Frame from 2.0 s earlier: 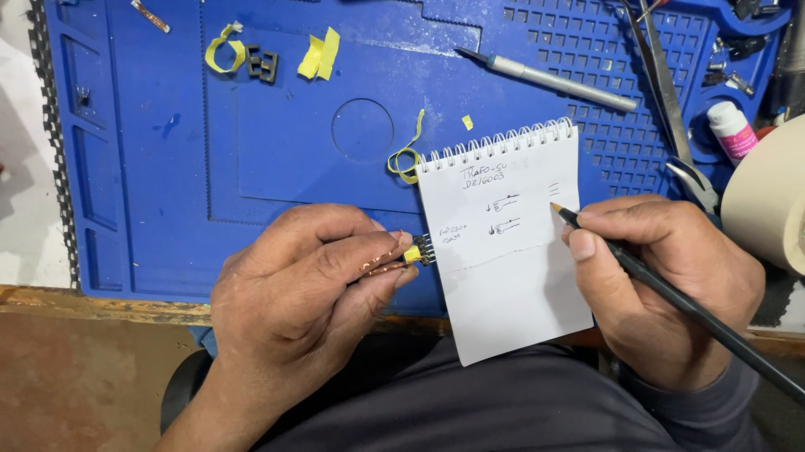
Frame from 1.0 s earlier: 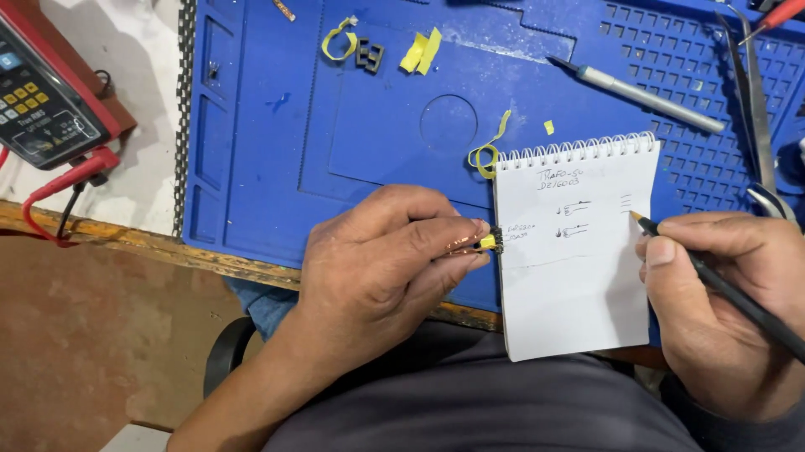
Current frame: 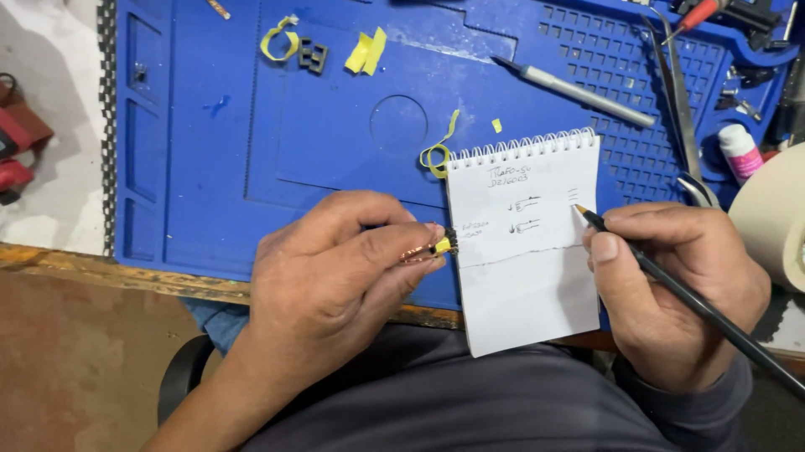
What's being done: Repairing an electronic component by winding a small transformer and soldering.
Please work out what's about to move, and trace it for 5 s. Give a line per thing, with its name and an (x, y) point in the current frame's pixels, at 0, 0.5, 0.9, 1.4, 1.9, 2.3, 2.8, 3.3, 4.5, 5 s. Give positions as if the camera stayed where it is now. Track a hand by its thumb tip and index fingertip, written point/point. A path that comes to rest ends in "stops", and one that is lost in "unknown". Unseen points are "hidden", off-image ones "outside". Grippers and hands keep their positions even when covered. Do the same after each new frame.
black ballpoint pen: (697, 303) (694, 301) (688, 292) (679, 282) stops
right hand: (598, 237)/(627, 229) (592, 238)/(621, 225) (586, 235)/(617, 222) (590, 237)/(617, 223) (585, 237)/(606, 222) (593, 237)/(617, 222) (584, 235)/(610, 223) (578, 236)/(604, 224) (590, 235)/(599, 220) (590, 233)/(601, 221)

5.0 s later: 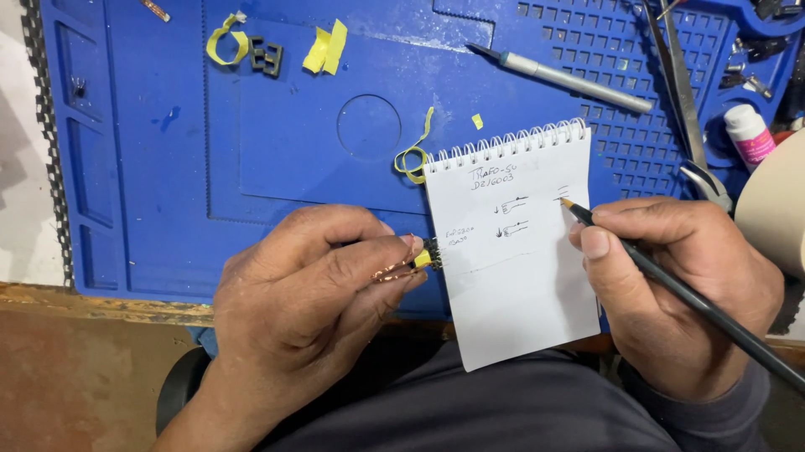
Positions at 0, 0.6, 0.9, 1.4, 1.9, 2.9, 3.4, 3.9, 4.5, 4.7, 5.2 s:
black ballpoint pen: (696, 299) (692, 293) (684, 289) (696, 280) (709, 291) (615, 254) (654, 260) stops
small yellow-taped transformer with copper wire: (424, 257) (433, 261) (428, 265) (424, 264) (428, 277) (424, 296) (437, 314) (458, 315) (459, 322) stops
left hand: (413, 276)/(411, 251) (423, 276)/(418, 248) (418, 278)/(412, 255) (415, 277)/(409, 254) (415, 287)/(410, 265) (407, 302)/(403, 282) (421, 315)/(420, 302) (427, 352)/(410, 324) (426, 377)/(418, 352) (422, 371)/(419, 344) (415, 375)/(415, 359)
right hand: (589, 238)/(600, 225) (599, 240)/(602, 231) (597, 238)/(603, 224) (620, 234)/(641, 215) (655, 225)/(662, 198) (640, 222)/(632, 188) (515, 330)/(525, 255) (488, 319)/(481, 279) (477, 327)/(475, 287) stops

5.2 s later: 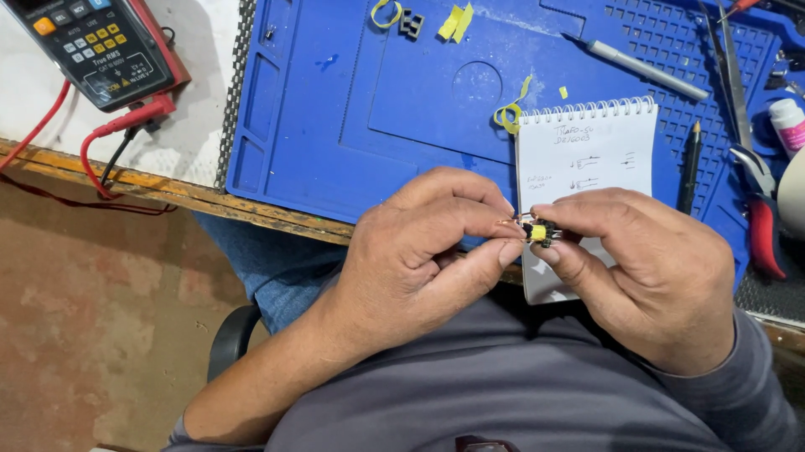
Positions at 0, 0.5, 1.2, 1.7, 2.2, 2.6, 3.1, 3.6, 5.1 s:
black ballpoint pen: (687, 197) (687, 197) (687, 197) (687, 197) (687, 197) (687, 197) (687, 197) (687, 197) (720, 266)
small yellow-taped transformer with copper wire: (538, 232) (550, 221) (548, 225) (545, 235) (549, 238) (550, 246) (554, 241) (529, 248) (514, 227)
left hand: (509, 254)/(512, 237) (514, 263)/(518, 252) (521, 258)/(523, 251) (522, 257)/(524, 254) (533, 265)/(527, 261) (531, 262)/(530, 251) (538, 269)/(533, 210) (524, 271)/(532, 237) (510, 252)/(504, 220)
right hand: (543, 254)/(549, 215) (548, 242)/(552, 213) (554, 255)/(545, 229) (553, 254)/(540, 241) (562, 255)/(554, 230) (565, 258)/(554, 243) (570, 257)/(559, 240) (600, 263)/(596, 225) (632, 230)/(645, 210)

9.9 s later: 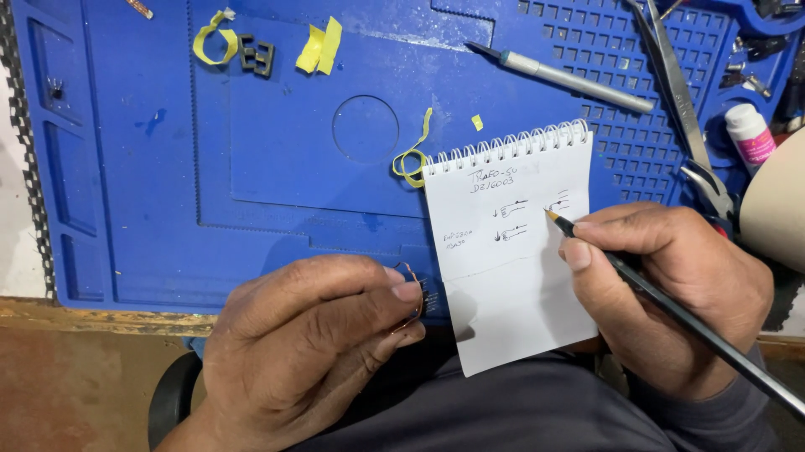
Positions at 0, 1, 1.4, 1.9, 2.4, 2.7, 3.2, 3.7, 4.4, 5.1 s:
black ballpoint pen: (682, 314) (687, 314) (768, 305) outside (677, 220) (656, 218) stops
small yellow-taped transformer with copper wire: (424, 301) (426, 302) (427, 299) (426, 307) (410, 305) (401, 305) (425, 311) (449, 305) (457, 295) (450, 310)
left hand: (419, 331)/(410, 297) (420, 332)/(412, 296) (422, 330)/(411, 300) (423, 319)/(415, 297) (408, 322)/(405, 294) (402, 326)/(394, 290) (417, 349)/(407, 313) (429, 322)/(411, 313) (426, 345)/(414, 347) (407, 364)/(400, 370)
right hand: (573, 257)/(596, 245) (572, 251)/(596, 241) (666, 243)/(676, 217) (703, 253)/(732, 209) (660, 188)/(715, 139) (679, 221)/(725, 168) (461, 325)/(440, 283) (484, 335)/(484, 297) (488, 308)/(484, 287) (487, 326)/(471, 292)

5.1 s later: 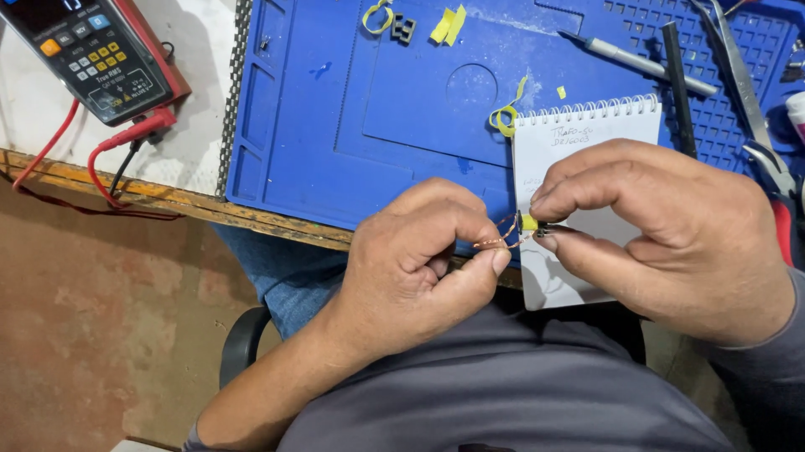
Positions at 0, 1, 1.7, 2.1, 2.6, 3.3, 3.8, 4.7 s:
small yellow-taped transformer with copper wire: (530, 222) (516, 228) (517, 233) (522, 246) (523, 237) (530, 236) (518, 226) (457, 194)
left hand: (494, 259)/(492, 254) (497, 246)/(485, 247) (454, 228)/(461, 202) (502, 270)/(505, 241) (485, 254)/(495, 237) (485, 234)/(499, 209) (512, 252)/(501, 220) (441, 221)/(439, 204)
right hand: (554, 251)/(546, 212) (531, 252)/(526, 217) (538, 247)/(517, 219) (540, 244)/(522, 230) (541, 250)/(534, 217) (547, 240)/(537, 224) (531, 233)/(529, 197) unknown

